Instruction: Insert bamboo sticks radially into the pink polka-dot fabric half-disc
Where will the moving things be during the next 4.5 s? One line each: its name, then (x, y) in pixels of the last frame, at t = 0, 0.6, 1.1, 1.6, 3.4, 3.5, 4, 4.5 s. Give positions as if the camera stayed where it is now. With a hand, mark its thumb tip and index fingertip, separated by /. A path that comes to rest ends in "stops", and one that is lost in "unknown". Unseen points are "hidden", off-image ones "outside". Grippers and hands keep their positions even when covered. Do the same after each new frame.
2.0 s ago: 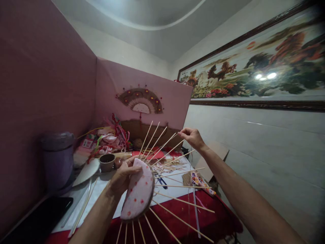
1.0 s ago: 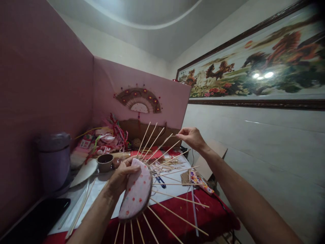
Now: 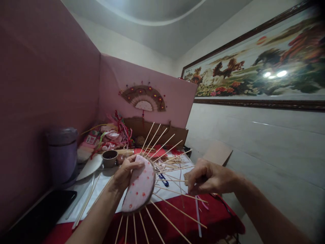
thin jute twine: (181, 184) (188, 149) (174, 165) hidden (155, 176) (155, 176) (153, 174) (154, 169)
left hand: (144, 165)/(143, 161) (145, 167)/(143, 163) (143, 164)/(141, 162) (140, 161)/(138, 159) (139, 158)/(137, 156) (140, 157)/(138, 156) (142, 157)/(143, 158) (144, 165)/(146, 160)
right hand: (193, 194)/(191, 197) (193, 148)/(192, 149) (177, 166)/(180, 167) unknown

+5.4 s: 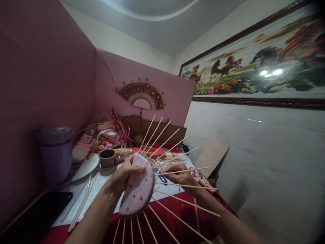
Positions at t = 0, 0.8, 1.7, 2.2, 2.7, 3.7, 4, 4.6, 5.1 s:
pink polka-dot half-disc with bamboo sticks: (139, 185) (138, 184) (136, 179) (137, 179) (137, 178) (134, 177) (135, 176) (136, 170) (138, 170)
thin jute twine: (160, 174) (189, 142) (157, 185) (158, 184) (175, 159) (181, 171) (157, 195) (150, 186) (153, 180)
left hand: (145, 169)/(142, 162) (144, 167)/(140, 161) (138, 161)/(135, 156) (138, 160)/(138, 157) (138, 159)/(137, 156) (135, 157)/(134, 155) (134, 155)/(134, 153) (136, 156)/(136, 153) (134, 151)/(139, 151)
right hand: (164, 174)/(163, 176) (194, 137)/(195, 142) (158, 188)/(164, 187) (158, 184)/(166, 184) (177, 157)/(182, 161) (185, 171)/(186, 174) (162, 198)/(161, 197) (153, 191)/(154, 191) (154, 182)/(156, 183)

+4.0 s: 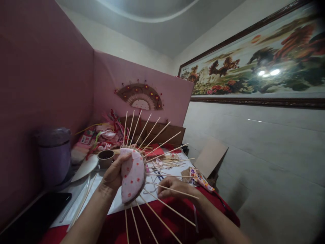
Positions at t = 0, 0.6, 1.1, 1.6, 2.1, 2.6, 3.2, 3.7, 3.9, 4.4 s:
pink polka-dot half-disc with bamboo sticks: (133, 176) (134, 170) (136, 170) (135, 169) (135, 168) (131, 166) (133, 167) (133, 166) (133, 164) (132, 159)
thin jute twine: (155, 195) (148, 186) (151, 180) (171, 162) (185, 161) (172, 168) (143, 192) (144, 183) (146, 180) (158, 171)
left hand: (132, 155)/(132, 154) (134, 156)/(135, 154) (132, 151)/(137, 152) (136, 158)/(137, 154) (138, 158)/(138, 154) (131, 155)/(131, 150) (132, 155)/(133, 151) (134, 157)/(137, 151) (133, 155)/(137, 151) (131, 150)/(134, 148)
right hand: (161, 198)/(160, 197) (151, 191)/(153, 191) (152, 182)/(154, 183) (174, 161)/(177, 165) (188, 158)/(192, 161) (176, 168)/(180, 172) (144, 199)/(148, 200) (142, 189)/(147, 191) (146, 183)/(151, 186) (158, 173)/(163, 177)

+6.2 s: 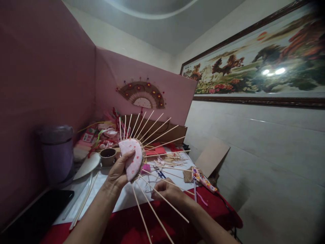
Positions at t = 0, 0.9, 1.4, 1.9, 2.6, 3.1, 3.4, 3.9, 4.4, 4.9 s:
pink polka-dot half-disc with bamboo sticks: (133, 157) (132, 154) (128, 152) (125, 152) (125, 153) (126, 153) (125, 153) stops
thin jute twine: (150, 190) (148, 183) (164, 178) (176, 184) (142, 197) (132, 203) (132, 199) (153, 195) (169, 198) (142, 209)
left hand: (135, 153)/(136, 149) (134, 151)/(137, 147) (131, 149)/(133, 145) (129, 149)/(131, 146) (127, 149)/(132, 145) stops
right hand: (154, 198)/(154, 198) (149, 188)/(152, 190) (168, 177)/(170, 183) (181, 185)/(183, 191) (145, 212)/(147, 213) (131, 222)/(130, 224) (133, 219)/(133, 221) (157, 201)/(161, 209) (175, 206)/(177, 216) (150, 233)/(149, 236)

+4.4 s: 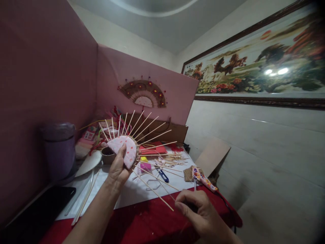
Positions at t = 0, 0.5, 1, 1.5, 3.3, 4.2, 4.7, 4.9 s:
pink polka-dot half-disc with bamboo sticks: (125, 150) (125, 149) (130, 148) (131, 148) (134, 150) stops
thin jute twine: (170, 196) (143, 207) (127, 206) (125, 206) (152, 214) (144, 208) stops
left hand: (128, 146)/(132, 144) (127, 146)/(132, 143) (130, 145)/(134, 140) (129, 145)/(131, 140) (139, 150)/(139, 146) (139, 151)/(138, 151) (141, 151)/(142, 150) (139, 151)/(139, 147)
right hand: (176, 204)/(178, 214) (151, 230)/(149, 233) (127, 236)/(125, 234) (124, 235)/(123, 236) (154, 162)/(151, 160) (149, 166)/(144, 171) (149, 166)/(144, 171) (151, 168)/(148, 165)

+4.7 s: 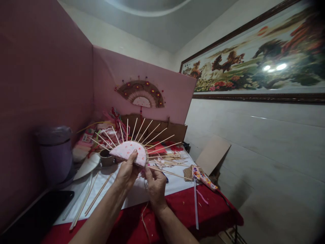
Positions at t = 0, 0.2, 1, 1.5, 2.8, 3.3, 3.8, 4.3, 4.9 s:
pink polka-dot half-disc with bamboo sticks: (130, 152) (130, 152) (138, 153) (140, 156) (130, 152) (130, 152) (133, 153) (138, 154) (135, 152)
thin jute twine: (144, 211) (144, 211) (162, 204) (159, 206) (173, 185) (179, 177) (175, 171) (178, 170) (184, 180)
left hand: (139, 152)/(140, 152) (138, 152)/(137, 149) (146, 161)/(146, 152) (149, 165)/(147, 158) (141, 159)/(137, 154) (141, 158)/(138, 154) (142, 159)/(140, 156) (146, 162)/(145, 161) (145, 160)/(143, 158)
right hand: (147, 167)/(143, 172) (149, 169)/(147, 166) (164, 164)/(163, 168) (164, 163)/(164, 160) (179, 185)/(176, 192) (186, 175)/(187, 183) (180, 170)/(180, 177) (185, 169)/(184, 173) (191, 177)/(190, 177)

